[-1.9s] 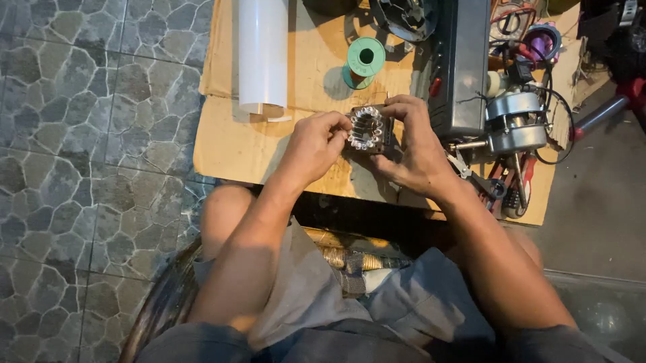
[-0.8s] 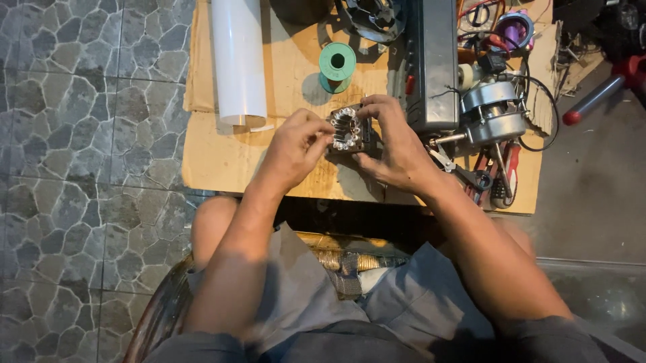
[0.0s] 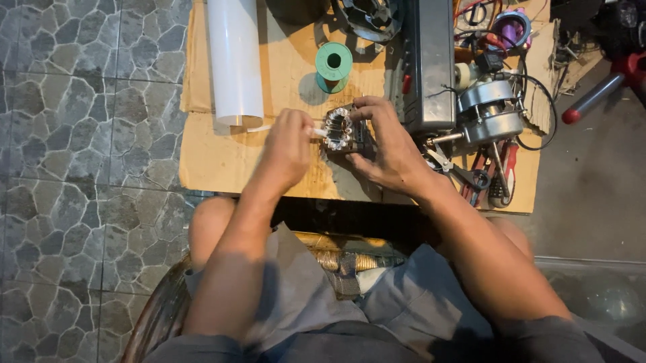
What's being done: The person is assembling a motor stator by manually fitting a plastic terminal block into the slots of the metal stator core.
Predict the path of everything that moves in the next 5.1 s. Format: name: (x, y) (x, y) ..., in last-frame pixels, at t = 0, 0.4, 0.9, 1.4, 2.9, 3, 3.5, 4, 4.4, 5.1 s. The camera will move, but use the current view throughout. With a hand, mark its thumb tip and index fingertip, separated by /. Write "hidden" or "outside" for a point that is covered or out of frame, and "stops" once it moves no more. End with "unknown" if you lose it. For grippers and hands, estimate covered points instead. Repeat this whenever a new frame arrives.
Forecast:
metal motor stator core: (343, 130) (342, 130) (343, 130) (331, 130) (325, 130) (323, 130) (308, 143) (321, 130) stops
small white plastic insert: (319, 132) (293, 91) (293, 91) (293, 91) (293, 91) (293, 91) (320, 104) (356, 121) (346, 135) (340, 135)
left hand: (305, 130)/(309, 130) (320, 137)/(315, 131) (322, 142)/(326, 136) (316, 145)/(322, 141) (334, 143)/(318, 154) (338, 142)/(318, 152) (329, 153)/(319, 160) (333, 144)/(319, 150) (335, 140)/(323, 151) (335, 141)/(316, 158)
right hand: (351, 156)/(354, 119) (349, 155)/(353, 118) (341, 153)/(350, 105) (338, 155)/(353, 134) (356, 142)/(351, 137) (354, 119)/(344, 113) (283, 82)/(282, 88) (357, 130)/(368, 103) (356, 138)/(354, 130) (348, 141)/(344, 132)

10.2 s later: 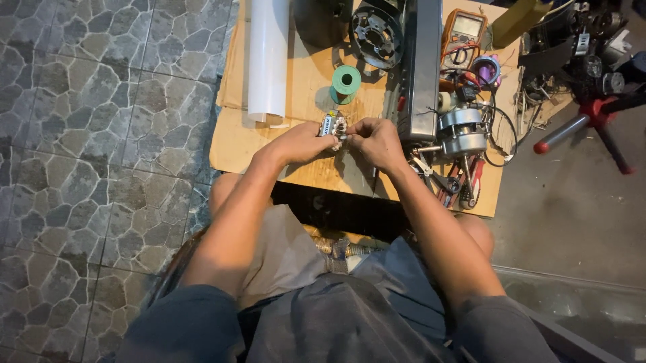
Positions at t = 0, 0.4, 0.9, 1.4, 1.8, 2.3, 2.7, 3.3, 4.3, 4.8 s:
right hand: (351, 138)/(348, 134) (351, 140)/(348, 135) (353, 147)/(345, 140) (351, 154)/(349, 147) (356, 148)/(354, 143) (350, 142)/(347, 140) stops

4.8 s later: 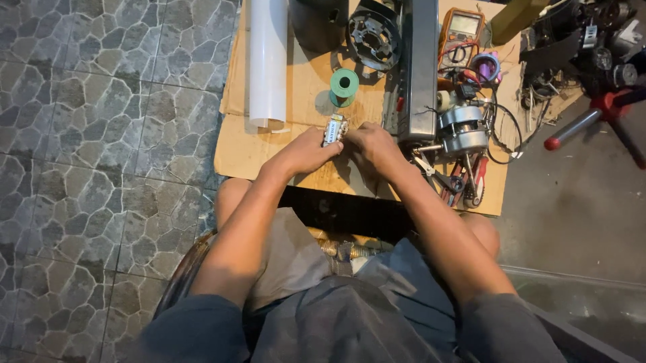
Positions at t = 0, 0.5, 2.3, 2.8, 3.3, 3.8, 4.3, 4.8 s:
left hand: (349, 145)/(332, 154) (348, 148)/(332, 156) (345, 141)/(327, 131) (345, 146)/(329, 133) (338, 154)/(329, 140) (327, 144)/(320, 134) (320, 147)/(315, 136) (321, 148)/(319, 137)

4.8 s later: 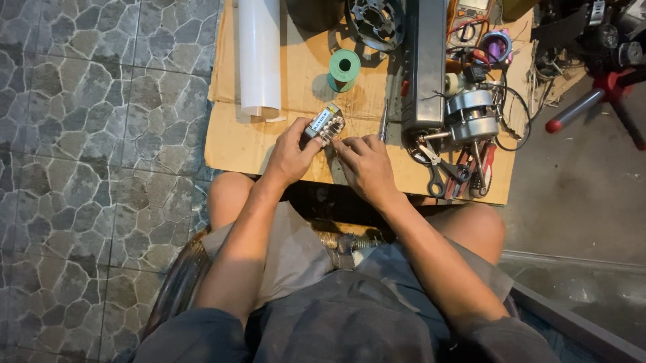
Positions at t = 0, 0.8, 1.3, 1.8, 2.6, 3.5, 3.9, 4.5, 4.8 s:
metal motor stator core: (325, 125) (325, 127) (324, 125) (325, 126) (324, 123) (325, 124) (337, 123) (344, 138) (343, 140)
left hand: (322, 138)/(318, 127) (324, 142)/(320, 129) (322, 139)/(319, 127) (322, 140)/(320, 129) (328, 134)/(319, 130) (325, 123)/(318, 126) (348, 138)/(335, 127) (327, 137)/(327, 130) (327, 135)/(330, 132)
right hand: (338, 154)/(335, 146) (343, 159)/(337, 146) (343, 160)/(336, 143) (342, 161)/(338, 139) (341, 162)/(337, 136) (337, 157)/(335, 132) (328, 162)/(351, 107) (335, 165)/(362, 115) (330, 166)/(354, 107)

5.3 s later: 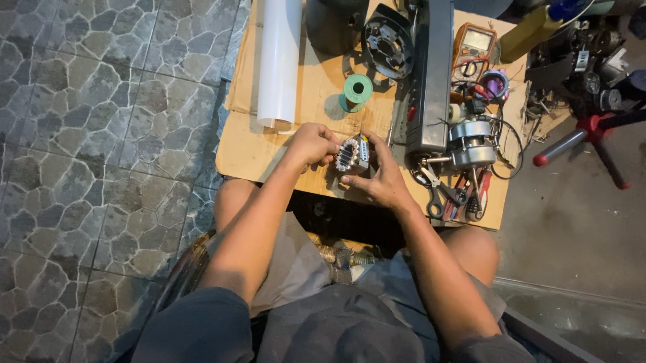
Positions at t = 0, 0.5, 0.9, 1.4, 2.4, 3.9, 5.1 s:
metal motor stator core: (352, 153) (354, 151) (350, 152) (340, 144) (347, 138) stops
thin metal hand tool: (391, 134) (391, 134) (391, 134) (391, 134) (384, 146) hidden hidden
left hand: (334, 148)/(336, 143) (339, 148)/(342, 146) (332, 146)/(338, 141) (329, 139)/(334, 139) (357, 122)/(341, 140) (356, 122)/(340, 139) (363, 124)/(345, 140)
right hand: (338, 180)/(361, 128) (339, 177)/(363, 125) (334, 176)/(358, 122) (325, 170)/(352, 121) (381, 173)/(386, 163) (365, 173)/(354, 157) (364, 171)/(353, 155)

